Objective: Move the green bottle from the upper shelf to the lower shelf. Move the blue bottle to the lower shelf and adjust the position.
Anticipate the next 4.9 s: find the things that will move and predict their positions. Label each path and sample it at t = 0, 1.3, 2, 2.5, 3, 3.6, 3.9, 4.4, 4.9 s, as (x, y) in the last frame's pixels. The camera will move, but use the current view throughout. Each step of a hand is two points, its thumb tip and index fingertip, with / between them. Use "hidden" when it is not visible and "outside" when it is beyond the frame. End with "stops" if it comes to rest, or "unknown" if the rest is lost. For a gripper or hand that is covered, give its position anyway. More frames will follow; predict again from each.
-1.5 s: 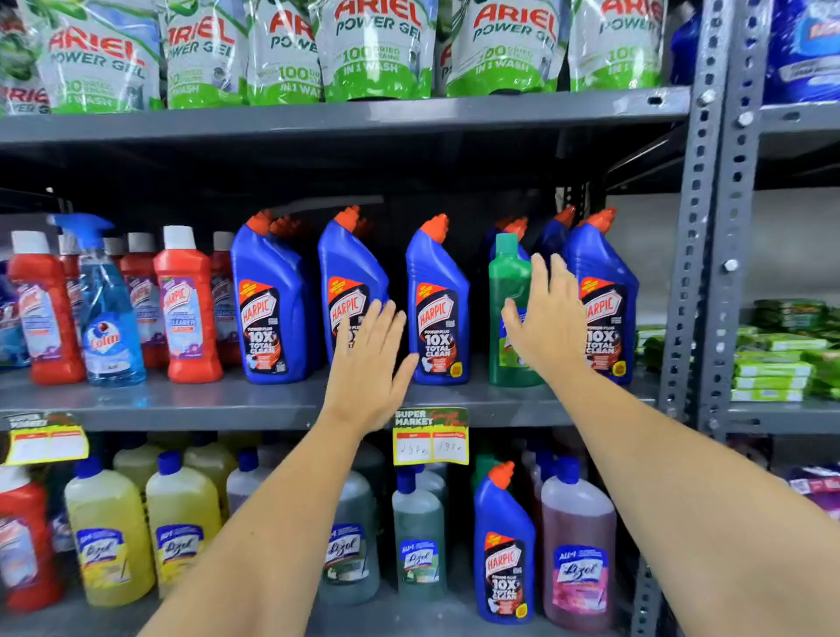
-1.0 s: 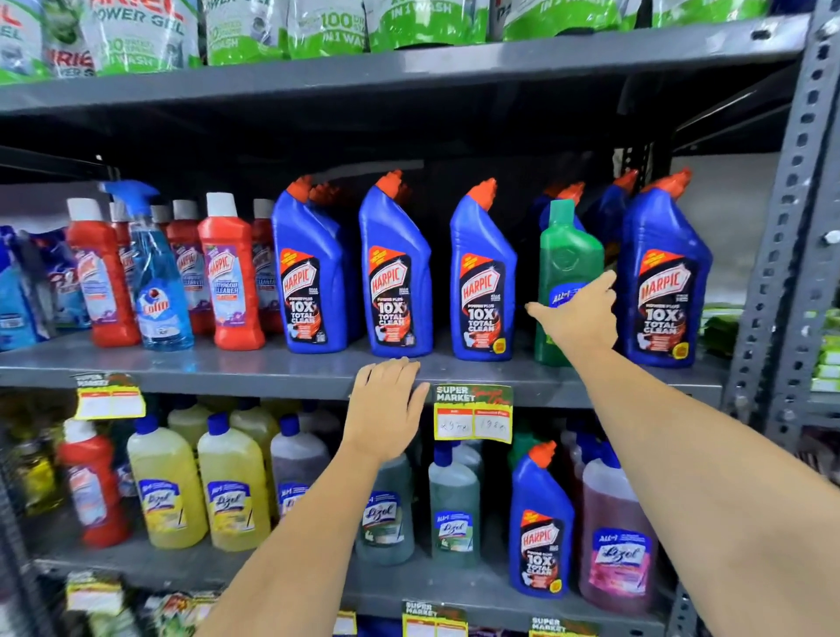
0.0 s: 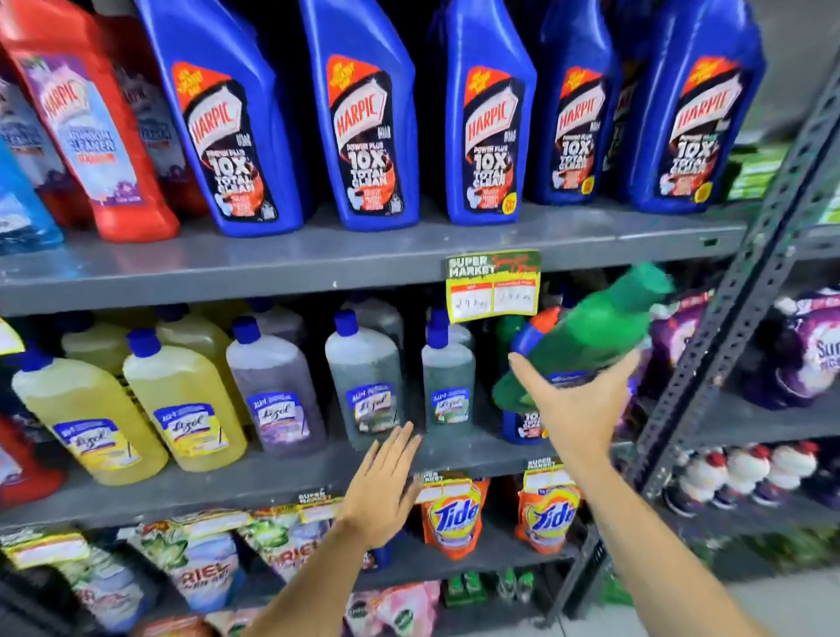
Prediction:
green Lizol bottle: (584, 339) (459, 407) stops
blue Harpic bottle with orange cap: (529, 374) (537, 376) (563, 394) (701, 56) (602, 102) (588, 106) (584, 107) (582, 107) (587, 116)
left hand: (422, 475)/(415, 437) (419, 498)/(402, 467) (423, 481)/(415, 452) (442, 253)/(434, 231) (439, 254)/(433, 239) (438, 253)/(433, 239) (439, 253)/(433, 239) (439, 254)/(432, 238) (434, 268)/(430, 229)
right hand: (511, 359)/(599, 332) (508, 403)/(567, 385) (515, 430)/(590, 391) (602, 141)/(730, 71) (551, 162)/(676, 96) (527, 187)/(638, 109) (539, 199)/(616, 149) (536, 198)/(605, 151) (594, 181)/(668, 138)

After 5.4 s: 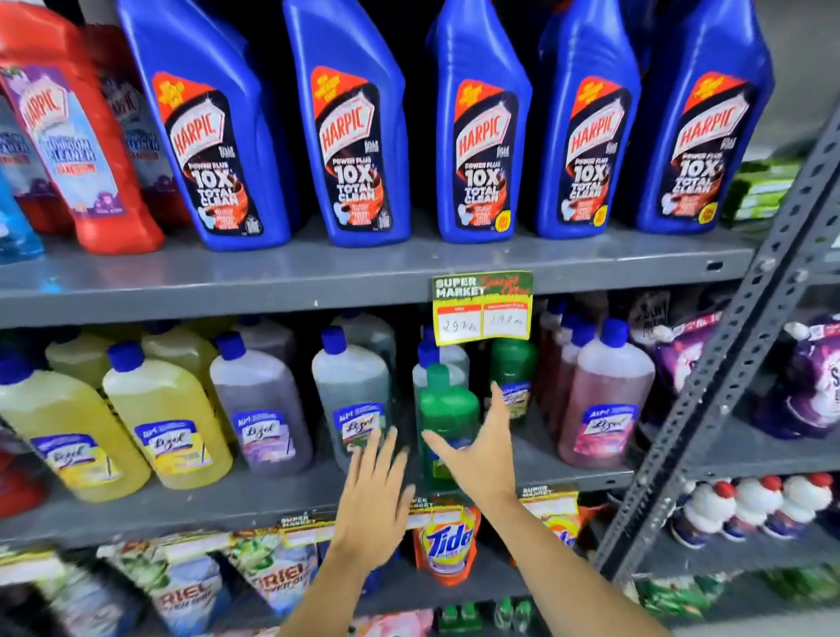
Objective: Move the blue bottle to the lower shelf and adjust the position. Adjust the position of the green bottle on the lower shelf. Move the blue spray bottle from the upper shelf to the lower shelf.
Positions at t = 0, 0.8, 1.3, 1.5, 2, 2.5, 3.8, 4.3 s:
green Lizol bottle: (449, 427) (515, 410) (522, 409) (518, 401) (518, 399) (518, 398) hidden hidden
left hand: (410, 486)/(403, 456) (403, 518)/(391, 501) (406, 519)/(393, 496) (405, 519)/(392, 500) (409, 524)/(391, 506) (425, 528)/(399, 480) outside outside
right hand: (425, 433)/(490, 386) (478, 440)/(538, 405) (486, 434)/(540, 400) (485, 427)/(536, 392) (484, 426)/(537, 387) (485, 429)/(545, 395) outside outside

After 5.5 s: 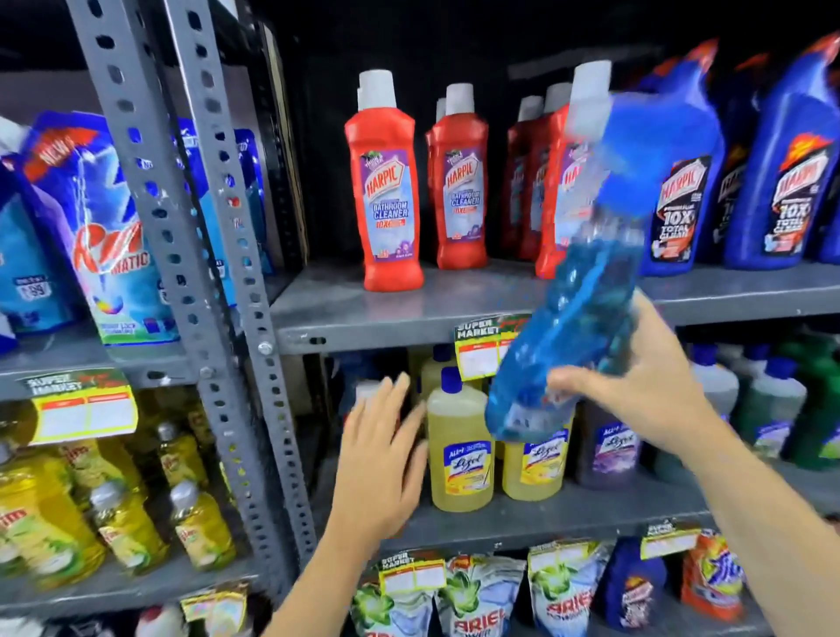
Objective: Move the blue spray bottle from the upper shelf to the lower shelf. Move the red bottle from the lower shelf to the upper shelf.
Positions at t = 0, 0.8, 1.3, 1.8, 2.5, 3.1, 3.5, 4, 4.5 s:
blue Colin spray bottle: (584, 296) (513, 456) (510, 455) stops
red Harpic bottle with white cap: (366, 398) (366, 398) (366, 398) (366, 398) (380, 454) (527, 190) (466, 184) stops
left hand: (423, 439)/(424, 403) (402, 598)/(400, 547) (401, 594)/(399, 546) (401, 589)/(397, 541) (403, 593)/(398, 550) (387, 351)/(388, 331) (397, 356)/(392, 311) stops
right hand: (540, 379)/(578, 307) (498, 490)/(517, 445) (500, 505)/(517, 476) (444, 479)/(450, 462) (384, 492)/(396, 460) (488, 279)/(500, 238) (461, 229)/(468, 205) (454, 291)/(481, 231) (459, 277)/(478, 222)

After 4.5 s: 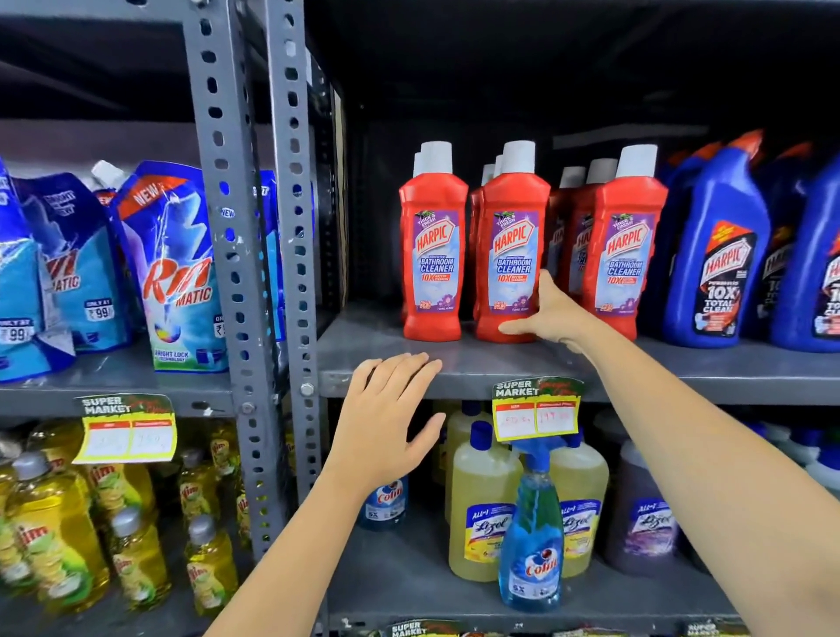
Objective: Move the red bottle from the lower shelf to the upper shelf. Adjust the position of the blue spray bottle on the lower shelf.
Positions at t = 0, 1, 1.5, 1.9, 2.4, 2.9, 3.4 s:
blue Colin spray bottle: (533, 528) (533, 528) (531, 521) (519, 525) (419, 519) (383, 493) (380, 491)
left hand: (437, 410)/(434, 363) (430, 441)/(421, 385) outside/(387, 610) outside/(386, 618) outside/(384, 621) outside/(387, 618) outside/(387, 617)
right hand: (497, 332)/(518, 280) (617, 281)/(624, 270) (534, 550)/(557, 519) (513, 573)/(531, 540) (408, 564)/(439, 538) (372, 544)/(401, 512) (373, 531)/(384, 496)

